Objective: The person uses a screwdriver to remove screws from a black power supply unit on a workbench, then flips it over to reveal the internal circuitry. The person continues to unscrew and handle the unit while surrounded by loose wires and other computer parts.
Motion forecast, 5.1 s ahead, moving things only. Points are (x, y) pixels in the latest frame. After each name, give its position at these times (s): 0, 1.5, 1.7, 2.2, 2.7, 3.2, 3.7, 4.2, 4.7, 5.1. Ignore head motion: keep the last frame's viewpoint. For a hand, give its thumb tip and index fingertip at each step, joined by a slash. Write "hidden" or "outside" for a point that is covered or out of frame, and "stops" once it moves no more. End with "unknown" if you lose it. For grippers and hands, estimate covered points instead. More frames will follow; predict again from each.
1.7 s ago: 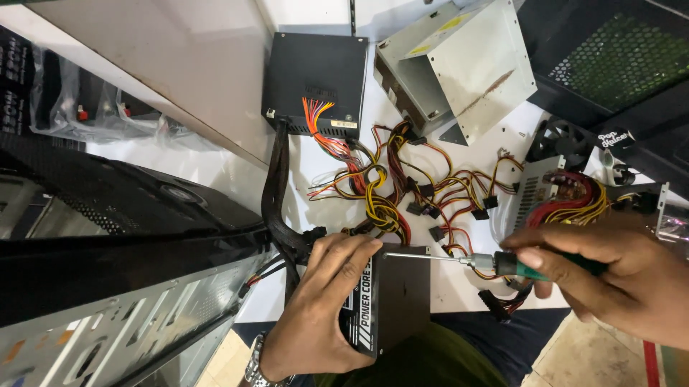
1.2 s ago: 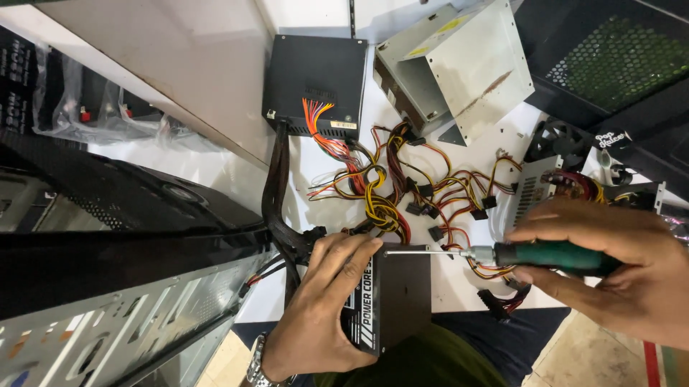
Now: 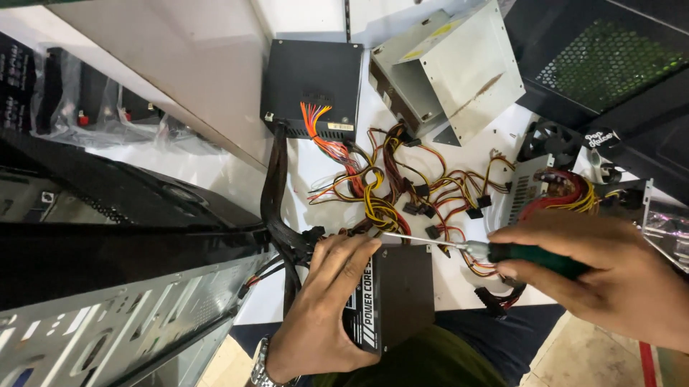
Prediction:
black Power Core power supply unit: (388, 298) (401, 302) (409, 288) (409, 288) (406, 276) (413, 253) (416, 275) (406, 285) (405, 290) (405, 293)
green-handled screwdriver: (495, 252) (420, 251) (466, 197) (488, 155) (517, 169) (528, 332) (511, 358) (509, 356) (515, 358) (526, 354)
left hand: (384, 342)/(377, 242) (406, 340)/(374, 252) (403, 325)/(359, 248) (405, 328)/(356, 250) (418, 332)/(374, 253) (422, 297)/(372, 233) (422, 318)/(358, 232) (409, 333)/(366, 235) (412, 336)/(377, 234) (413, 346)/(401, 233)
right hand: (511, 273)/(491, 230) (399, 258)/(403, 254) (480, 197)/(493, 208) (526, 141)/(495, 147) (522, 193)/(517, 178) (538, 359)/(516, 310) (527, 375)/(525, 353) (529, 382)/(511, 340) (524, 371)/(517, 342) (543, 352)/outside

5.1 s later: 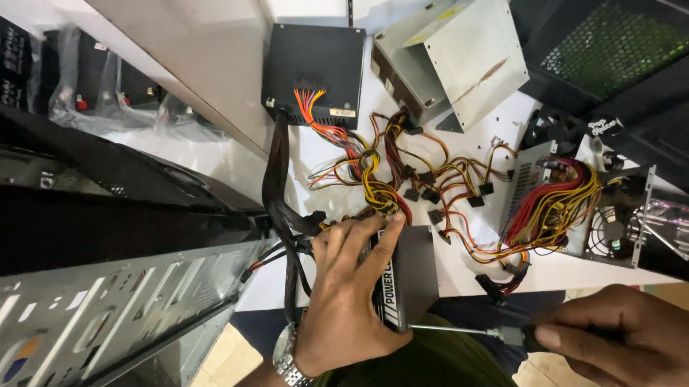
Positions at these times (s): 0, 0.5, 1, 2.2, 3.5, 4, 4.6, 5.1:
green-handled screwdriver: (523, 338) (519, 345) (507, 342) (515, 333) (520, 322) (523, 319) (523, 321) (525, 325)
left hand: (412, 329)/(399, 216) (412, 335)/(404, 222) (409, 331)/(398, 218) (403, 327)/(390, 214) (405, 321)/(386, 213) stops
right hand: (540, 335)/(547, 371) (533, 349)/(519, 331) (545, 384)/(502, 325) (545, 325)/(510, 306) (554, 309)/(518, 283) (543, 341)/(523, 299) (544, 332)/(527, 305) (557, 321)/(525, 295)

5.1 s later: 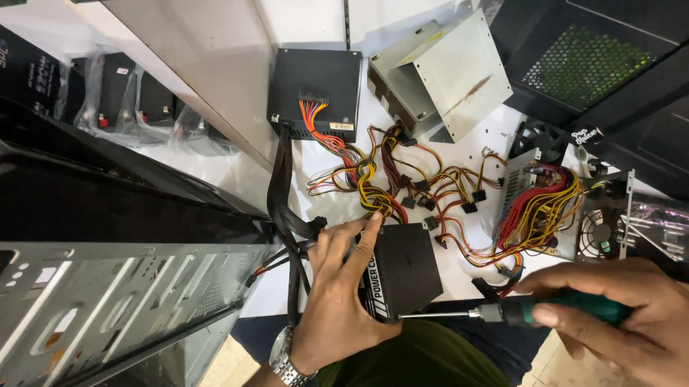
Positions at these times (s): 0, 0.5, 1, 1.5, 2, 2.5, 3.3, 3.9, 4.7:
green-handled screwdriver: (510, 313) (511, 312) (517, 316) (466, 313) (438, 310) (427, 318) (427, 304) (424, 300) (420, 306)
left hand: (404, 318)/(377, 215) (405, 319)/(380, 214) (405, 318)/(381, 216) (415, 317)/(387, 214) (419, 313)/(390, 214) stops
right hand: (538, 307)/(510, 286) (529, 322)/(526, 315) (541, 330)/(538, 328) (444, 338)/(450, 340) (416, 315)/(427, 319) (419, 319)/(414, 312) (413, 314)/(420, 314) (410, 314)/(428, 316) (410, 317)/(416, 320)

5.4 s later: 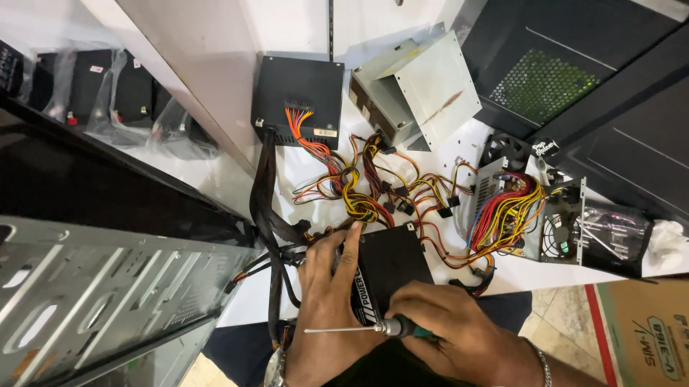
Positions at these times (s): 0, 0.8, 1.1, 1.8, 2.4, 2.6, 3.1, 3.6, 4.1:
black Power Core power supply unit: (390, 272) (385, 273) (386, 271) (389, 271) (390, 260) (386, 260) (378, 265) (387, 263) (408, 275)
green-handled screwdriver: (393, 327) (466, 162) (458, 158) (472, 144) (498, 269) hidden hidden hidden hidden
left hand: (395, 312)/(358, 224) (379, 311)/(331, 238) (381, 312)/(334, 234) (383, 310)/(337, 234) (383, 303)/(336, 221) (371, 299)/(330, 220) (365, 304)/(323, 224) (377, 310)/(332, 231) (416, 310)/(388, 251)
right hand: (394, 329)/(389, 315) (486, 179)/(474, 166) (479, 165)/(463, 154) (480, 156)/(471, 143) (501, 287)/(488, 255) (464, 296)/(453, 249) (438, 287)/(426, 240) (455, 266)/(443, 230) (405, 306)/(429, 226)

